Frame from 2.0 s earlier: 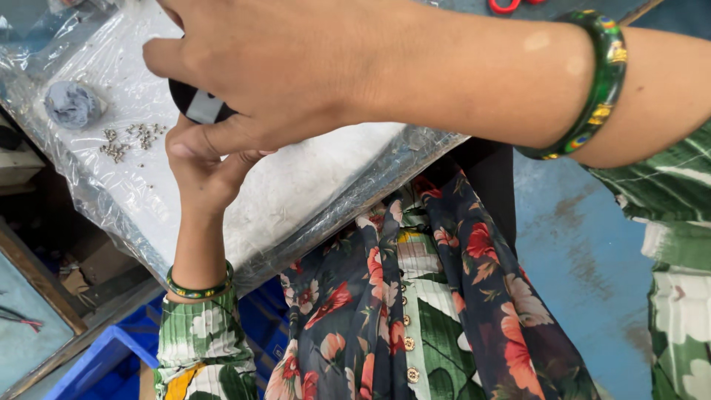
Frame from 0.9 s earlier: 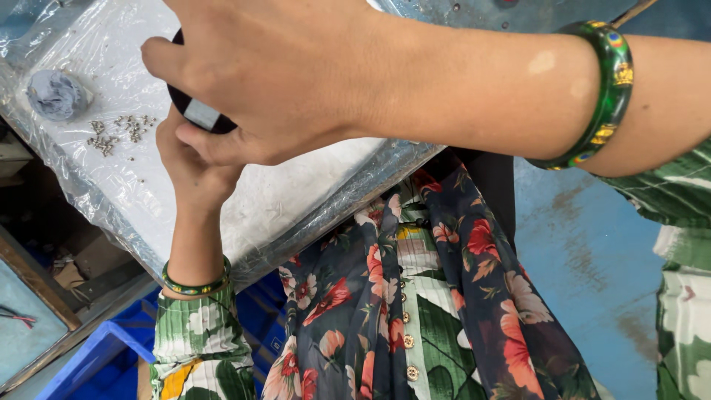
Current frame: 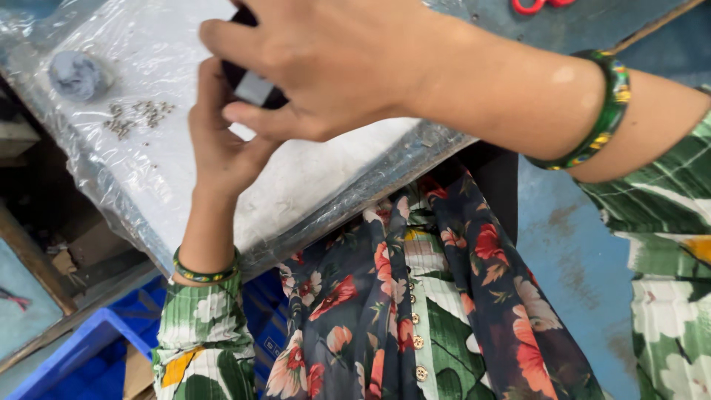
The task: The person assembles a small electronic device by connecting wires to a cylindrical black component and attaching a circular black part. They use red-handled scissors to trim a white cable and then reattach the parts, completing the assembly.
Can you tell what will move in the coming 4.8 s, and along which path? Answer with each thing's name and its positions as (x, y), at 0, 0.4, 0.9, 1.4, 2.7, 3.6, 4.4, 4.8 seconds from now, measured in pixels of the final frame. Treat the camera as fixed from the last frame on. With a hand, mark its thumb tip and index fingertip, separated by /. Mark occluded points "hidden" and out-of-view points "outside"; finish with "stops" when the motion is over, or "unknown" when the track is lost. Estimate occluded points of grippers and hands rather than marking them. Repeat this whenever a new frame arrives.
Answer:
black cylindrical housing: hidden (261, 90) (303, 96) (306, 86) (260, 107) (288, 106) (306, 109) (272, 70)
round black base with hinged cap and cable: (256, 76) (285, 67) (334, 53) (329, 54) (205, 87) (209, 19) (201, 22) outside
left hand: (294, 115)/(250, 69) (314, 119)/(275, 63) (355, 117)/(303, 47) (358, 111)/(308, 42) (228, 137)/(181, 56) (285, 128)/(204, 86) (297, 87)/(229, 55) (279, 86)/(231, 64)
right hand: (248, 116)/(229, 45) (273, 115)/(242, 46) (325, 106)/(264, 36) (324, 102)/(267, 34) (250, 158)/(241, 70) (229, 79)/(174, 56) (183, 60)/(195, 5) outside

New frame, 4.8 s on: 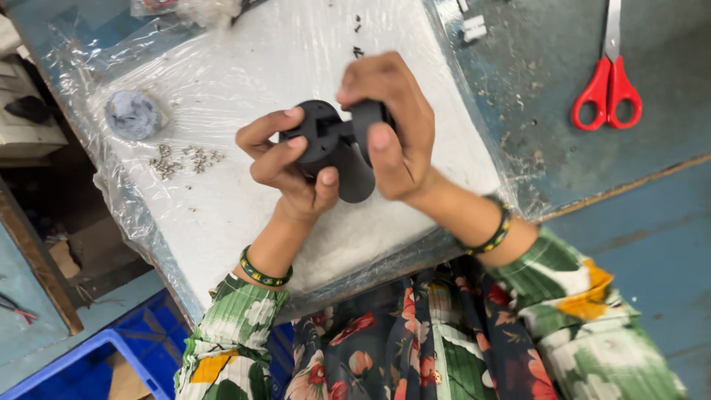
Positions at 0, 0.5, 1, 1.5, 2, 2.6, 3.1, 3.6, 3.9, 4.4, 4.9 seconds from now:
black cylindrical housing: (331, 156) (344, 162) (368, 170) (378, 170) (381, 166) (381, 169) (387, 171) (386, 181) (392, 191) (384, 187) (383, 177)
round black base with hinged cap and cable: (370, 126) (377, 161) (372, 195) (351, 194) (400, 169) (408, 189) (429, 193) (476, 175) (505, 210) (531, 231) (585, 237)
white LED driver module with wires: hidden hidden hidden hidden hidden hidden hidden (387, 180) (389, 186) (389, 176) (393, 154)
left hand: (335, 170)/(294, 146) (372, 182)/(331, 169) (411, 193)/(380, 186) (418, 191)/(398, 177) (415, 185)/(374, 178) (413, 189)/(378, 186) (422, 191)/(380, 144) (415, 207)/(387, 144) (416, 211)/(389, 156) (414, 212)/(391, 146) (415, 204)/(387, 127)
right hand: (369, 131)/(343, 95) (397, 165)/(379, 122) (402, 193)/(384, 151) (395, 212)/(374, 169) (447, 183)/(449, 139) (410, 192)/(417, 139) (437, 190)/(460, 139) (502, 162)/(495, 115) (525, 210)/(534, 156) (550, 225)/(564, 166) (638, 208)/(638, 135)

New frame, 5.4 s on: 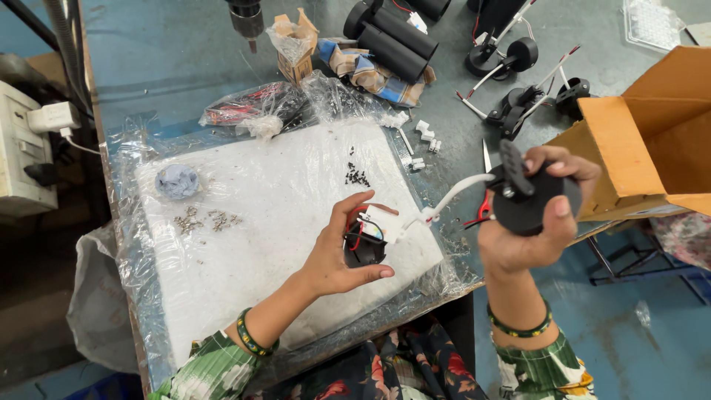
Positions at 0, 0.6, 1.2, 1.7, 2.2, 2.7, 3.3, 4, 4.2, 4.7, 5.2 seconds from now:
black cylindrical housing: (363, 246) (372, 250) (360, 251) (366, 259) (366, 259) (366, 259) (366, 259) (366, 259) (376, 262) (374, 258) (366, 250)
round black base with hinged cap and cable: (534, 199) (571, 190) (482, 201) (449, 197) (448, 213) stops
white LED driver module with wires: (380, 223) (399, 222) (379, 224) (386, 194) (414, 175) (474, 153) (441, 175) (410, 198) (458, 185) (441, 187) (393, 243)
left hand: (390, 275)/(368, 196) (391, 254)/(385, 202) (383, 239)/(380, 200) (368, 188)/(384, 183) (405, 214)/(385, 157) (389, 222)/(399, 220) (390, 195)/(399, 214) (365, 202)/(376, 194) (376, 247)/(379, 210) (379, 265)/(383, 244) (384, 282)/(379, 262)
right hand: (564, 201)/(556, 175) (615, 186)/(592, 165) (515, 185)/(481, 180) (455, 188)/(458, 174) (424, 190)/(425, 159) (499, 150)/(482, 132) (452, 183)/(447, 153) (418, 213)/(420, 182) (469, 196)/(470, 168) (447, 203)/(453, 176) (407, 257)/(403, 230)

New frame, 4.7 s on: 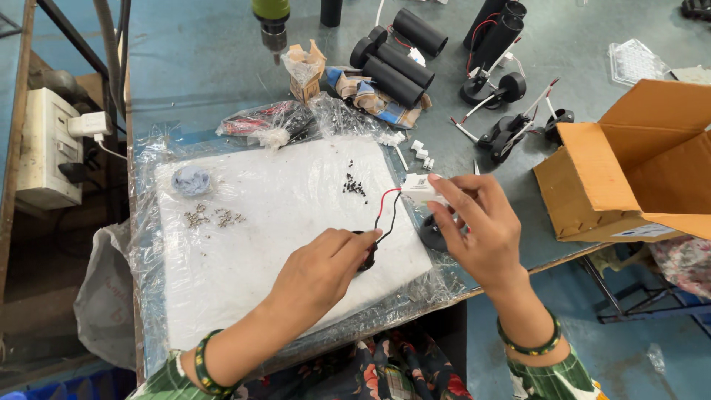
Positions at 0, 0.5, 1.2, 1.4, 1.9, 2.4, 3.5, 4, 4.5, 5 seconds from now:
black cylindrical housing: (362, 254) (355, 248) (356, 254) (359, 251) (358, 254) (357, 256) (359, 263) (356, 264) (352, 257) (344, 263)
round black base with hinged cap and cable: (435, 232) (435, 232) (435, 232) (435, 232) (435, 232) (435, 232) (435, 232) (435, 232) (427, 220) (485, 229)
white LED driver module with wires: (423, 189) (379, 238) (374, 236) (388, 235) (387, 243) (367, 246) hidden (354, 261) (355, 255) (344, 258)
left hand: (366, 262)/(371, 241) (371, 280)/(367, 260) (381, 265)/(348, 211) (373, 255)/(357, 220) (372, 276)/(354, 249) (372, 275)/(343, 239) (362, 286)/(352, 254) (346, 287)/(348, 267) (347, 289)/(351, 261) (363, 271)/(348, 227)
right hand: (430, 204)/(433, 178) (392, 253)/(388, 226) (380, 251)/(383, 234) (393, 250)/(398, 231) (394, 257)/(396, 236) (381, 263)/(377, 248) (369, 308)/(357, 260) (447, 235)/(456, 207) (410, 237)/(423, 199) (447, 236)/(489, 194)

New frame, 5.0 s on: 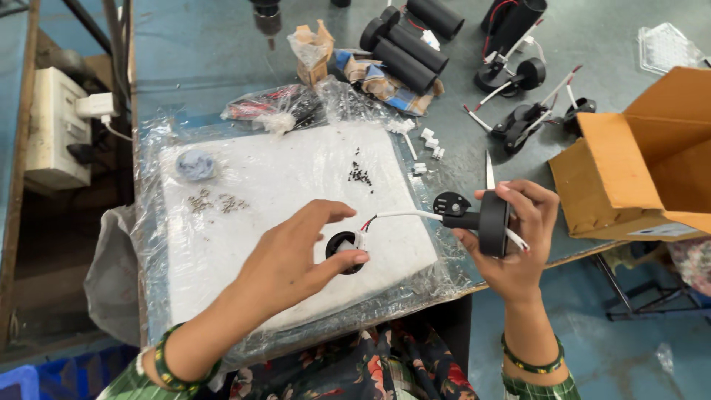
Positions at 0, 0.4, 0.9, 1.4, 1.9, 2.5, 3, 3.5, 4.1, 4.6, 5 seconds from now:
black cylindrical housing: (344, 252) (365, 252) (374, 233) (360, 231) (365, 246) (367, 237) (365, 244) (363, 248) (366, 252) (361, 248) (374, 246)
round black base with hinged cap and cable: (490, 223) (491, 229) (475, 242) (463, 243) (450, 247) (468, 241) (488, 270) (501, 252) (482, 285) (457, 261) (439, 257)
white LED driver module with wires: (344, 248) (360, 242) (376, 237) (369, 241) (361, 245) (358, 239) (361, 245) (359, 249) hidden hidden hidden
left hand: (363, 261)/(350, 216) (367, 227)/(369, 224) (393, 258)/(372, 234) (374, 258)/(372, 231) (344, 244)/(368, 221) (373, 275)/(372, 245) (354, 243)/(354, 219) (351, 248)/(363, 226) (360, 270)/(356, 248) (361, 276)/(354, 247) (369, 273)/(362, 251)
right hand: (451, 228)/(497, 187) (447, 228)/(509, 191) (434, 241)/(498, 218) (425, 242)/(483, 217) (420, 242)/(474, 218) (434, 236)/(494, 215) (451, 265)/(517, 249) (472, 277)/(535, 246) (444, 303)/(514, 294) (430, 286)/(472, 257) (418, 275)/(447, 254)

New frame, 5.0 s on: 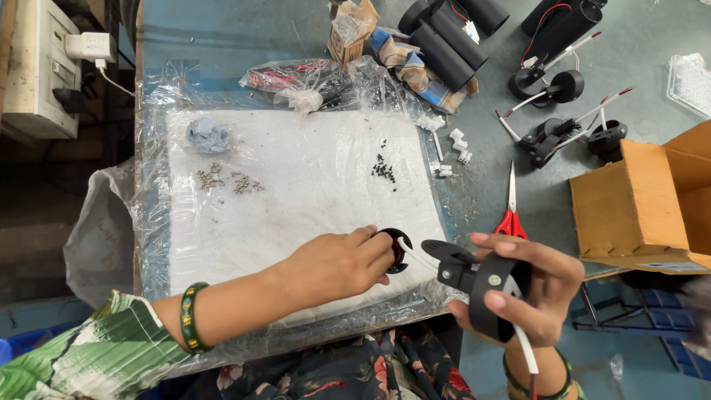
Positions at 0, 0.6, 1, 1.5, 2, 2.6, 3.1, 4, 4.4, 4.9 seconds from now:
black cylindrical housing: (392, 251) (391, 251) (393, 253) (381, 251) (384, 253) (394, 235) (404, 239) (392, 240) (398, 242) (394, 245)
round black base with hinged cap and cable: (495, 294) (515, 268) (503, 274) (512, 257) (492, 279) (513, 261) (480, 258) (462, 251) (459, 230) (457, 232)
left hand: (383, 278)/(379, 254) (388, 246)/(386, 234) (384, 243)/(386, 240) (386, 242)/(391, 221) (386, 243)/(397, 214) (390, 245)/(400, 234) (398, 271)/(403, 240) (396, 272)/(385, 257) (403, 272)/(392, 248) (406, 277)/(396, 220)
right hand: (448, 297)/(494, 286) (468, 270)/(520, 253) (456, 277)/(505, 261) (462, 269)/(508, 243) (445, 298)/(476, 273) (463, 273)/(506, 245) (436, 284)/(474, 242) (432, 311)/(452, 248) (463, 269)/(466, 222) (446, 262)/(445, 230)

